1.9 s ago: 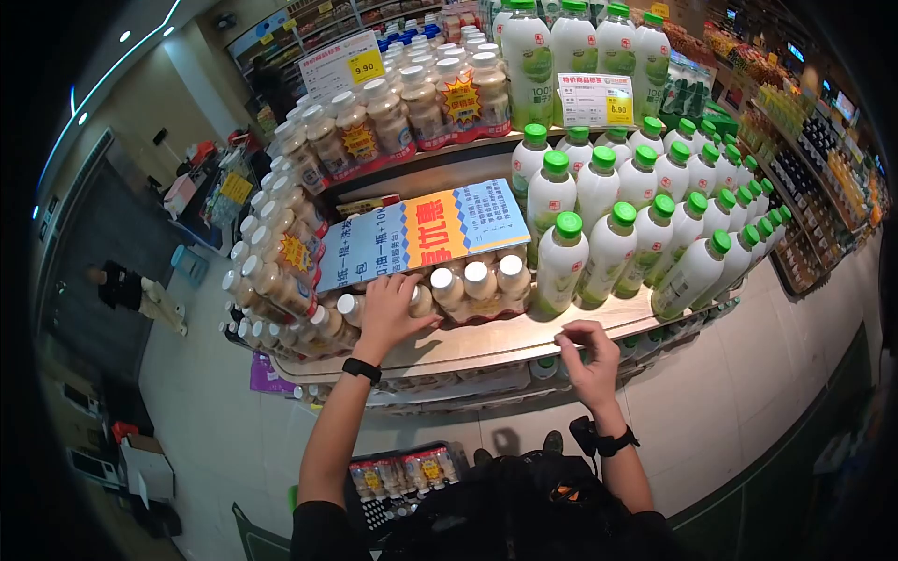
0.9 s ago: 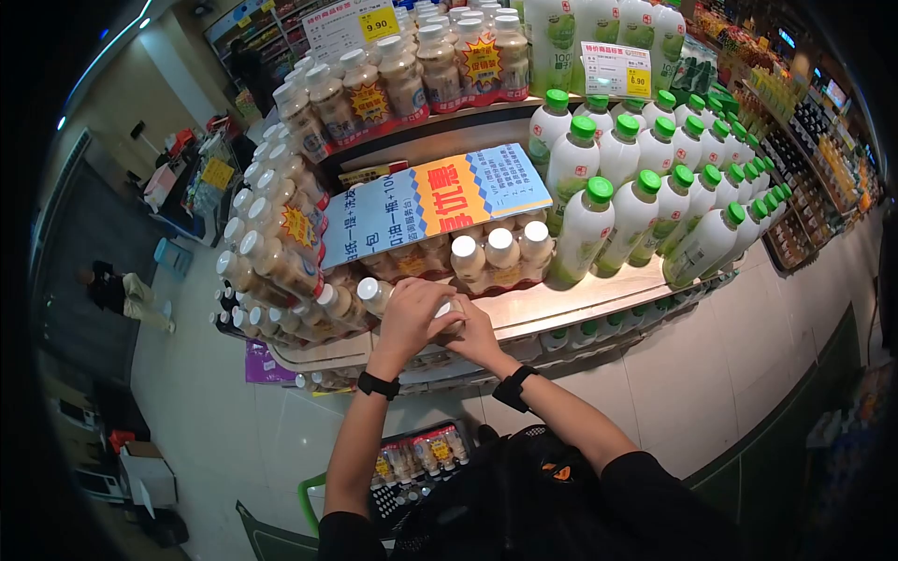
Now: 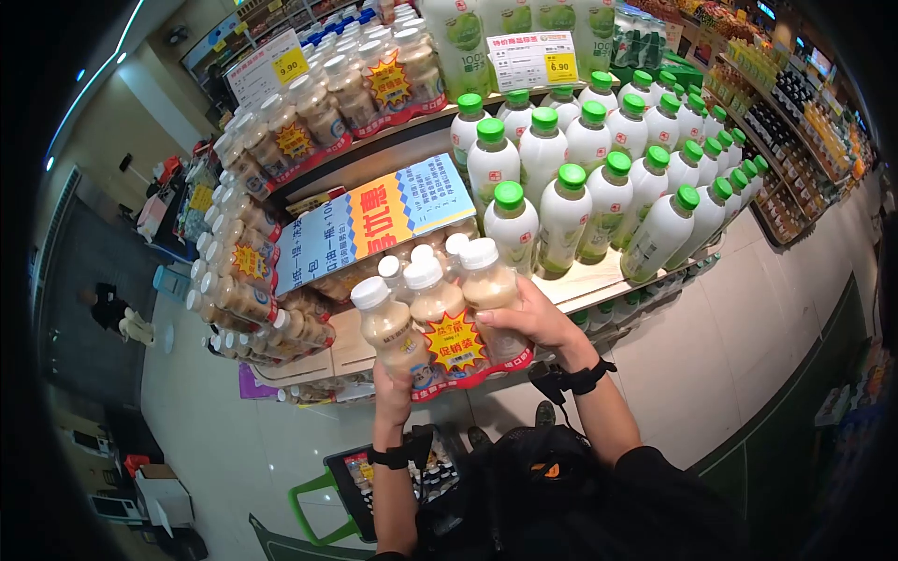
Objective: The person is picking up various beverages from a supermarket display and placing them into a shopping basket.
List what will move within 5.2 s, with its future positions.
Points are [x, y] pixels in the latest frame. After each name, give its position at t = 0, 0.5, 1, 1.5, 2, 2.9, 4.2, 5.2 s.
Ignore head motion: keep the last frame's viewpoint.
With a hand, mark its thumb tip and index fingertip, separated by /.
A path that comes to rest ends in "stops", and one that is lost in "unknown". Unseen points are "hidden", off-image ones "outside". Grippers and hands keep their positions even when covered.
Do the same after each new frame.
three-pack of beige yogurt drinks: [443, 330] [549, 343] [526, 370] [452, 432] [437, 461] [422, 479] [428, 465] [428, 465]
left hand: [395, 364]/[408, 334] [502, 371]/[496, 334] [458, 376]/[476, 346] [427, 452]/[476, 406] [371, 489]/[396, 453] [408, 492]/[417, 483] [439, 482]/[439, 482] [428, 299]/[402, 278]
right hand: [479, 315]/[465, 276] [617, 287]/[588, 262] [622, 390]/[586, 279] [491, 499]/[423, 504] [471, 499]/[425, 420] [426, 481]/[399, 468] [442, 430]/[438, 422] [598, 343]/[597, 329]

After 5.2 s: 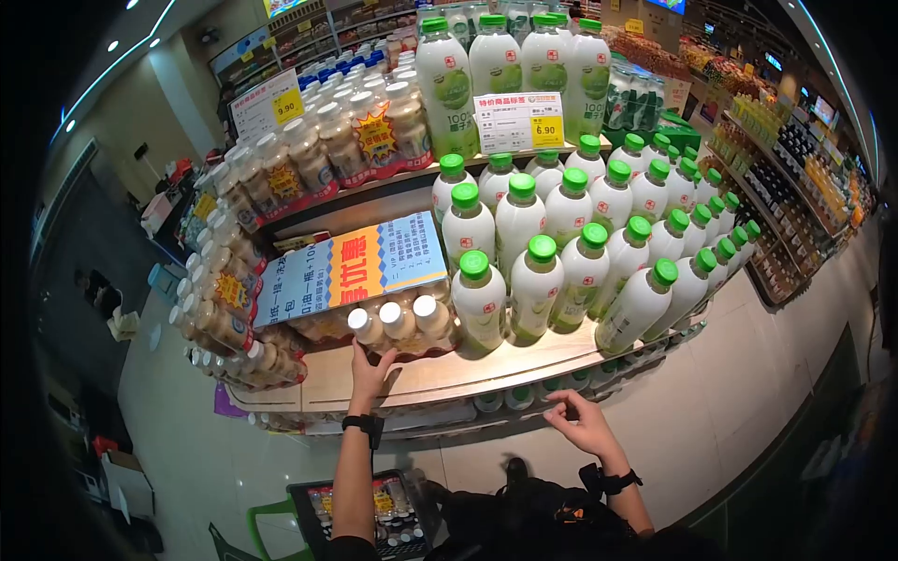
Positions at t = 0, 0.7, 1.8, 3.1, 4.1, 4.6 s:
three-pack of beige yogurt drinks: [401, 327] [404, 376] [345, 544] [357, 553] [359, 542] [361, 542]
left hand: [392, 351]/[370, 328] [388, 402]/[376, 388] [306, 560]/[326, 528] outside/[345, 560] [338, 543]/[347, 547] [345, 541]/[350, 543]
right hand: [549, 414]/[552, 400] [522, 415]/[522, 388] [370, 549]/[332, 541] [363, 538]/[353, 526] [393, 510]/[388, 502] [401, 499]/[400, 493]

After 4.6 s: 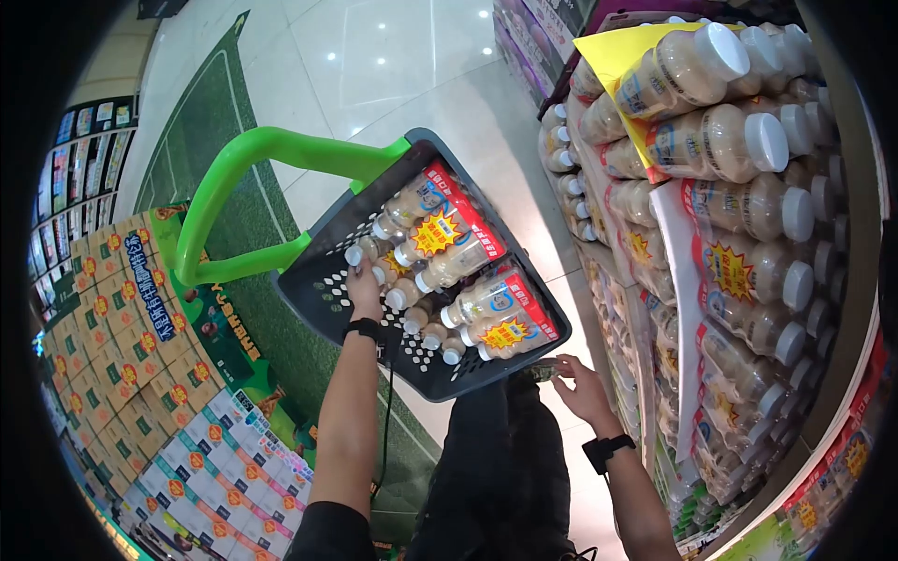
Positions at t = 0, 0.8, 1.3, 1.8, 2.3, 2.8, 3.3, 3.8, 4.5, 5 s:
three-pack of beige yogurt drinks: [386, 273] [394, 290] stops
dark shopping basket with green handle: [422, 266] [422, 266] [424, 308] [423, 309] [450, 318] [490, 349] stops
left hand: [365, 252]/[368, 253] [213, 348]/[167, 329] [265, 270]/[194, 204] [254, 274]/[184, 197] [324, 304]/[206, 185] [477, 477]/[470, 426] [481, 539]/[472, 521] outside unknown
right hand: [554, 375]/[560, 354] [612, 464]/[627, 442] [595, 536]/[602, 526] [554, 559]/[562, 549] outside/[540, 552] outside/[513, 554] outside outside outside outside

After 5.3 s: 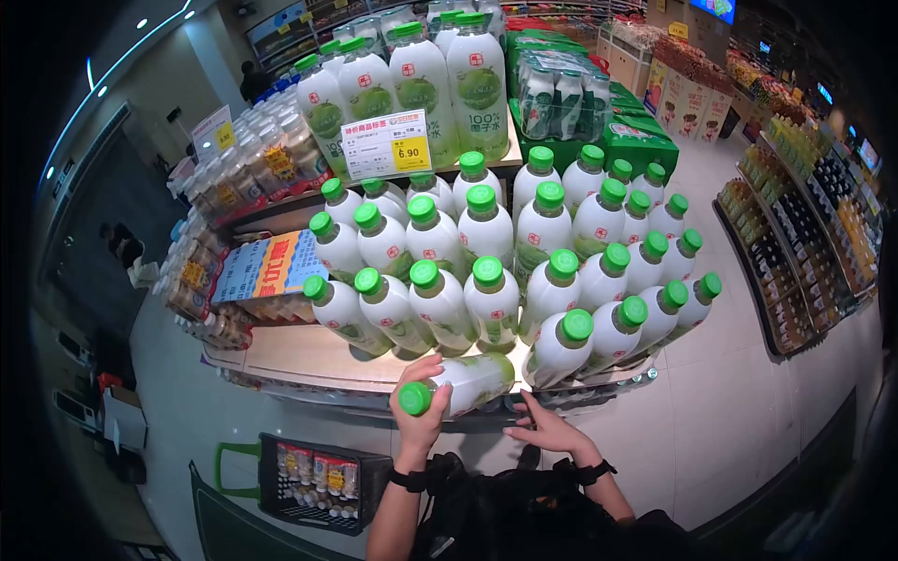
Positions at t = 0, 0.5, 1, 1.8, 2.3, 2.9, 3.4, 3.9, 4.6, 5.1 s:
white coconut water bottle with green cap: [460, 384] [420, 430] [407, 414] [482, 351] [482, 349] [490, 338] [491, 342] [480, 350] [413, 412] [394, 421]
left hand: [446, 383]/[439, 366] [331, 434]/[339, 413] [344, 433]/[339, 410] [500, 328]/[493, 318] [498, 328]/[489, 320] [508, 316]/[494, 299] [524, 349]/[474, 316] [513, 361]/[460, 317] [329, 452]/[328, 359] [263, 431]/[287, 371]
right hand: [506, 431]/[524, 388] [473, 449]/[472, 383] [443, 431]/[463, 382] [544, 418]/[554, 379] [521, 425]/[528, 387] [520, 420]/[532, 385] [529, 425]/[536, 388] [530, 427]/[532, 389] [502, 455]/[496, 368] [457, 460]/[476, 366]

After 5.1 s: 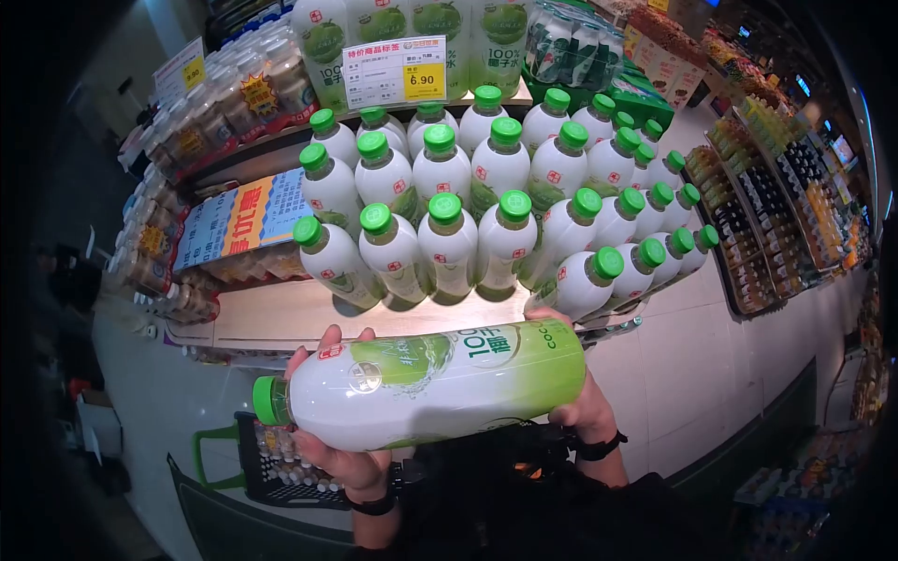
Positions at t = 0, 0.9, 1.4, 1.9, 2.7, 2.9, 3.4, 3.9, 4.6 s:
white coconut water bottle with green cap: [428, 384] [345, 434] [337, 466] [423, 484] [313, 532] [299, 510] [302, 488] [310, 496] [294, 495]
left hand: [280, 431]/[299, 339] [228, 443]/[236, 409] [252, 509]/[240, 483] [374, 536]/[344, 531] [295, 527]/[288, 532] [288, 510]/[284, 516] [285, 484]/[282, 491] [288, 501]/[289, 508] [264, 486]/[262, 491]
right hand: [534, 418]/[532, 308] [418, 476]/[408, 392] [387, 450]/[379, 392] [450, 423]/[435, 420] [365, 472]/[364, 454] [340, 488]/[338, 470] [355, 490]/[362, 475] [363, 492]/[371, 478] [361, 484]/[364, 474]

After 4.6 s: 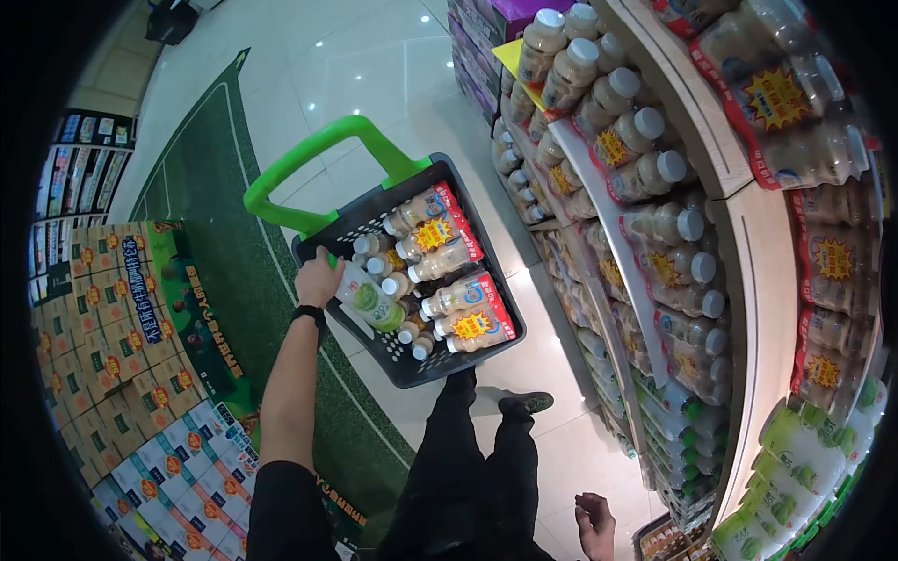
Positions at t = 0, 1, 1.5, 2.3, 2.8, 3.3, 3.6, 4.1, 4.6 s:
white coconut water bottle with green cap: [755, 536] [755, 536] [755, 536] [755, 536] [761, 531] [719, 542] outside outside outside
left hand: [344, 257]/[327, 252] [402, 305]/[377, 281] [617, 482]/[609, 465] unknown
right hand: [581, 508]/[588, 492] [605, 516]/[608, 503] [736, 531]/[740, 519] outside outside/[735, 555] outside/[745, 557] outside unknown

